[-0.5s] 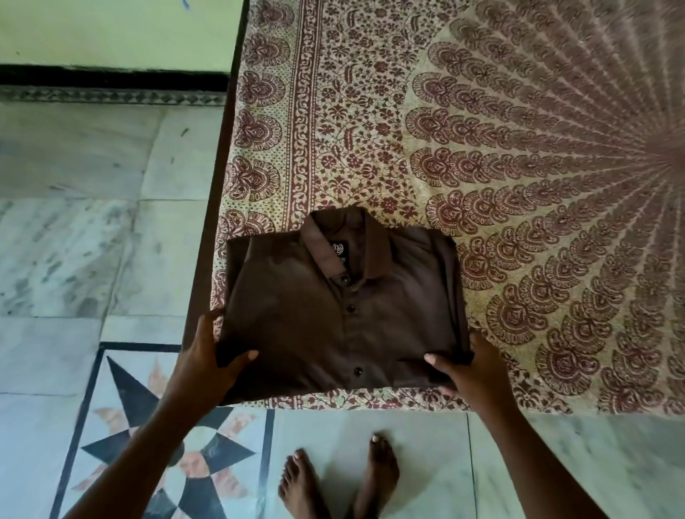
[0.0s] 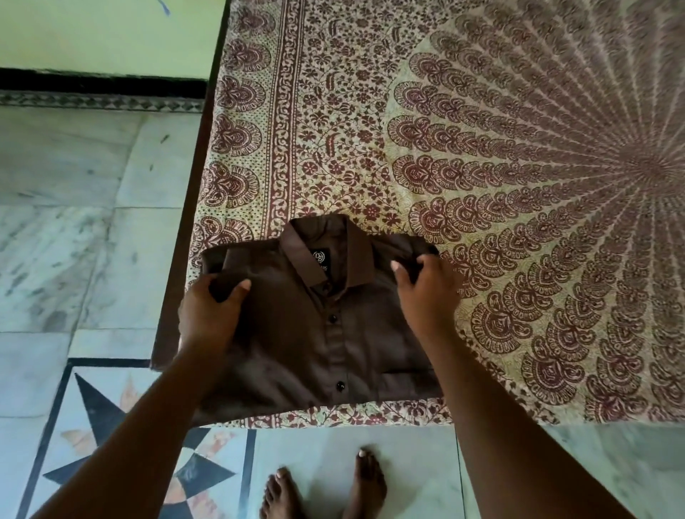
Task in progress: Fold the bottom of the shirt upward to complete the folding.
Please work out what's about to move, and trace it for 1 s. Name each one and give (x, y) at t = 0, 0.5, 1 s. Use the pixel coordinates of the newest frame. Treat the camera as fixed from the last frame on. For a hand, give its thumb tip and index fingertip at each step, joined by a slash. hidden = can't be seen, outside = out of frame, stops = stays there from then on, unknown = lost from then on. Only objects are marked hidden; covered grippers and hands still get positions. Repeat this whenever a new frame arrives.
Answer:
left hand: (246, 281)/(225, 277) (223, 251)/(217, 257) (280, 313)/(260, 270)
right hand: (395, 267)/(416, 265) (426, 246)/(437, 251) (356, 315)/(378, 267)

